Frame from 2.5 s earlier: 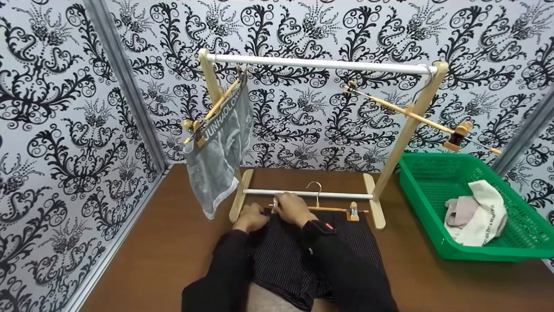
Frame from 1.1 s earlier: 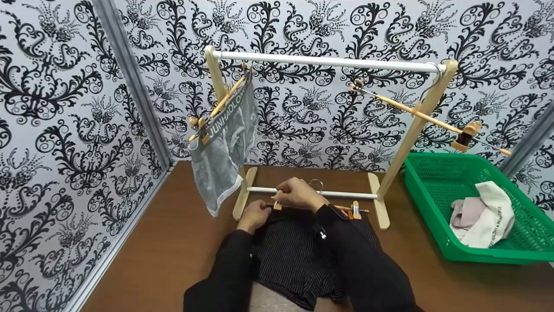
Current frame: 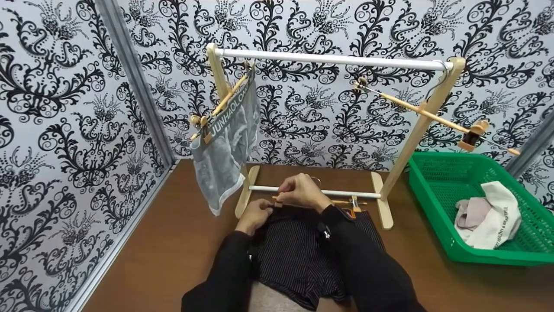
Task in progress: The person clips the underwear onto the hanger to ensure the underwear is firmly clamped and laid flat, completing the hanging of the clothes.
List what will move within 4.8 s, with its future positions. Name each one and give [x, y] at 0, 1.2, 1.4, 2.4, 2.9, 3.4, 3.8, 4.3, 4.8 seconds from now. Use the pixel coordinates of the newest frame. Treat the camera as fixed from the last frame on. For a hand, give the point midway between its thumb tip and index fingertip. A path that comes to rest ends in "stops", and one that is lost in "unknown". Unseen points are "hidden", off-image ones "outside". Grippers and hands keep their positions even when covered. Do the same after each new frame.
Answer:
black pinstriped boxer shorts: [312, 258] [312, 260] [311, 261] [313, 262] [316, 261] [319, 257] [320, 256] [324, 255] [335, 256]
wooden clip hanger: [333, 203] [335, 207] [334, 208] [322, 208] [321, 207] [316, 205] [319, 205] [324, 206] [315, 205]
left hand: [273, 211] [272, 212] [271, 214] [272, 217] [272, 215] [272, 213] [277, 212] [326, 208] [348, 215]
right hand: [280, 199] [278, 201] [276, 204] [278, 207] [280, 208] [314, 200] [363, 213] [369, 216] [365, 219]

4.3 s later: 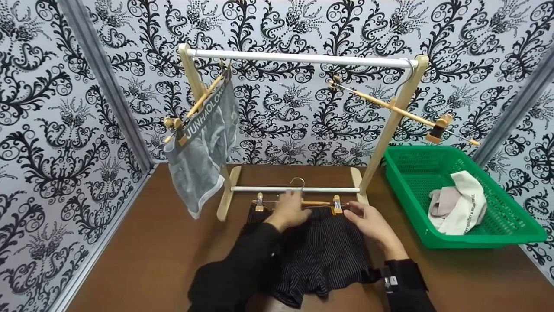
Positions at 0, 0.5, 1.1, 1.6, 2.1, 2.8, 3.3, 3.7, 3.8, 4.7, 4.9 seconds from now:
black pinstriped boxer shorts: [307, 251] [318, 251] [318, 250] [317, 249] [317, 250] [312, 251] [313, 252] [312, 252] [313, 251] [320, 251] [320, 252]
left hand: [308, 205] [329, 211] [330, 213] [333, 211] [334, 212] [338, 207] [337, 207] [339, 206] [340, 204] [340, 196] [340, 195]

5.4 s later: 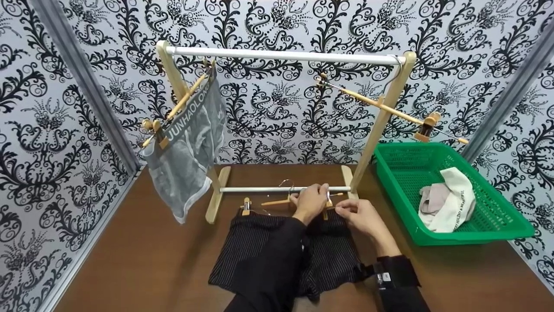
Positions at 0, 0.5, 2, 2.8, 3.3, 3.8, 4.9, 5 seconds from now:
black pinstriped boxer shorts: [312, 253] [313, 253] [310, 253] [309, 253] [298, 253] [294, 254] stops
left hand: [328, 192] [328, 192] [330, 199] [324, 201] [302, 196] [289, 209] stops
right hand: [338, 212] [337, 211] [345, 202] [340, 206] [329, 215] [326, 222] [330, 216] [337, 207]

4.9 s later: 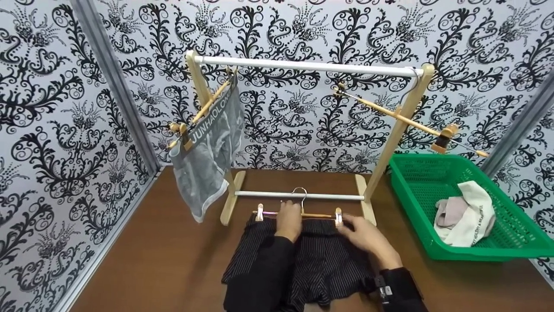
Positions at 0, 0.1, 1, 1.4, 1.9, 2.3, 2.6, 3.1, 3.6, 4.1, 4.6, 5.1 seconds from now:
black pinstriped boxer shorts: [303, 260] [304, 261] [312, 256] [316, 252] [314, 238] [300, 224] [289, 219] [272, 201] [264, 189] [260, 184] [254, 181] [254, 175]
wooden clip hanger: [303, 215] [303, 215] [311, 202] [310, 197] [317, 187] [304, 165] [291, 147] [274, 120] [262, 112] [258, 110] stops
left hand: [300, 216] [298, 217] [310, 202] [301, 193] [311, 176] [302, 152] [290, 131] [271, 100] [260, 93] [257, 90] [256, 97] [241, 104]
right hand: [342, 224] [350, 215] [347, 204] [340, 200] [336, 203] [315, 200] [299, 185] [278, 157] [268, 143] [261, 134] [260, 139] [271, 150]

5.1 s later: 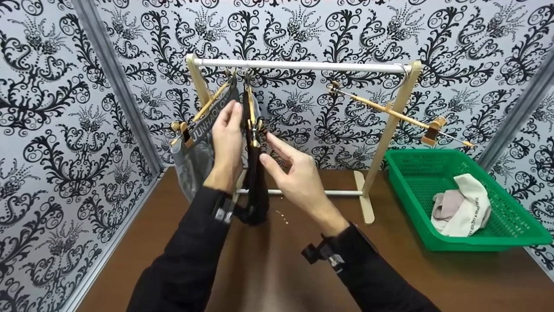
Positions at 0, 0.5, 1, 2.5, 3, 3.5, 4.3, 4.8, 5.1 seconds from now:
pink underwear with white waistband: [461, 207] [461, 207] [461, 207] hidden hidden [426, 168] [333, 209] [314, 209] [306, 214]
left hand: [239, 103] [289, 137] [401, 193] [416, 221] [415, 227] [402, 204] [312, 203] [306, 201] [307, 202]
right hand: [268, 146] [330, 172] [407, 179] unknown

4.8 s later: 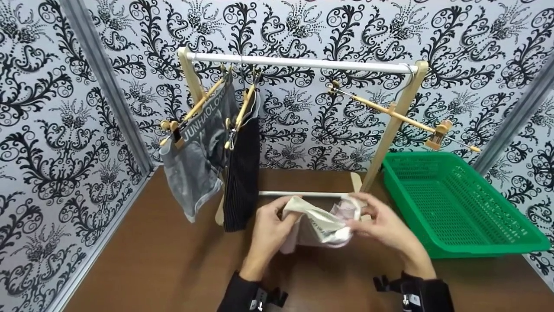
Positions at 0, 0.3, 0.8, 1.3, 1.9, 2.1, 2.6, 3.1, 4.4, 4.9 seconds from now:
pink underwear with white waistband: [320, 223] [310, 228] [313, 234] [309, 246] [305, 245] [306, 240] [312, 231] [316, 224] [323, 224] [329, 226]
left hand: [304, 205] [304, 207] [311, 216] [311, 216] [290, 201] [281, 198] [273, 195] stops
right hand: [349, 213] [333, 229] [323, 233] [320, 248] [334, 262] [341, 254] [368, 236] [377, 206] [393, 194] [403, 200]

